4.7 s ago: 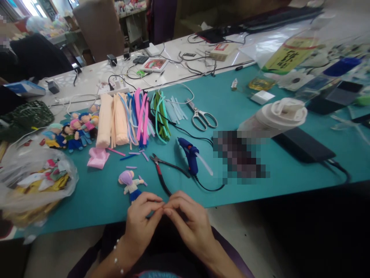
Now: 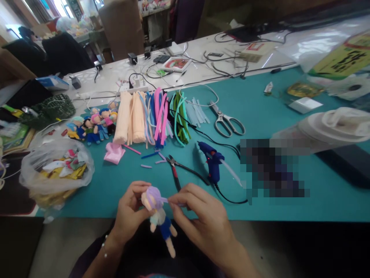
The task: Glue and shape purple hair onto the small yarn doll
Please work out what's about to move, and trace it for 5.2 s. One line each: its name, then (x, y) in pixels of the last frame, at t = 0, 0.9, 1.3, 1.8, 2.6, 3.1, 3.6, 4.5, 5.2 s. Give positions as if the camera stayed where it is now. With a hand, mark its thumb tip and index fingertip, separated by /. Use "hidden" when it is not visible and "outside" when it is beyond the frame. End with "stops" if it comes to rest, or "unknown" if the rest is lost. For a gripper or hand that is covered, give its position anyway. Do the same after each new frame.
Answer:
small yarn doll with purple hair and blue skirt: (160, 216) (163, 216) (161, 212) (160, 210) (169, 233) (168, 235) (167, 234) (150, 233) (173, 235)
short purple pipe cleaner piece: (165, 200) (167, 214) (167, 215) (167, 215) (166, 214) hidden hidden (138, 217) hidden
left hand: (155, 207)/(148, 191) (155, 211)/(155, 200) (157, 211)/(158, 206) (153, 209)/(158, 216) (159, 221)/(155, 204) (158, 219)/(154, 202) (157, 221)/(154, 202) (141, 217)/(140, 201) (163, 221)/(161, 205)
right hand: (176, 196)/(169, 204) (175, 207)/(171, 216) (176, 207)/(170, 218) (174, 208)/(168, 219) (176, 213)/(167, 215) (174, 217)/(165, 222) (177, 222)/(163, 222) (187, 214)/(176, 217) (180, 221)/(171, 224)

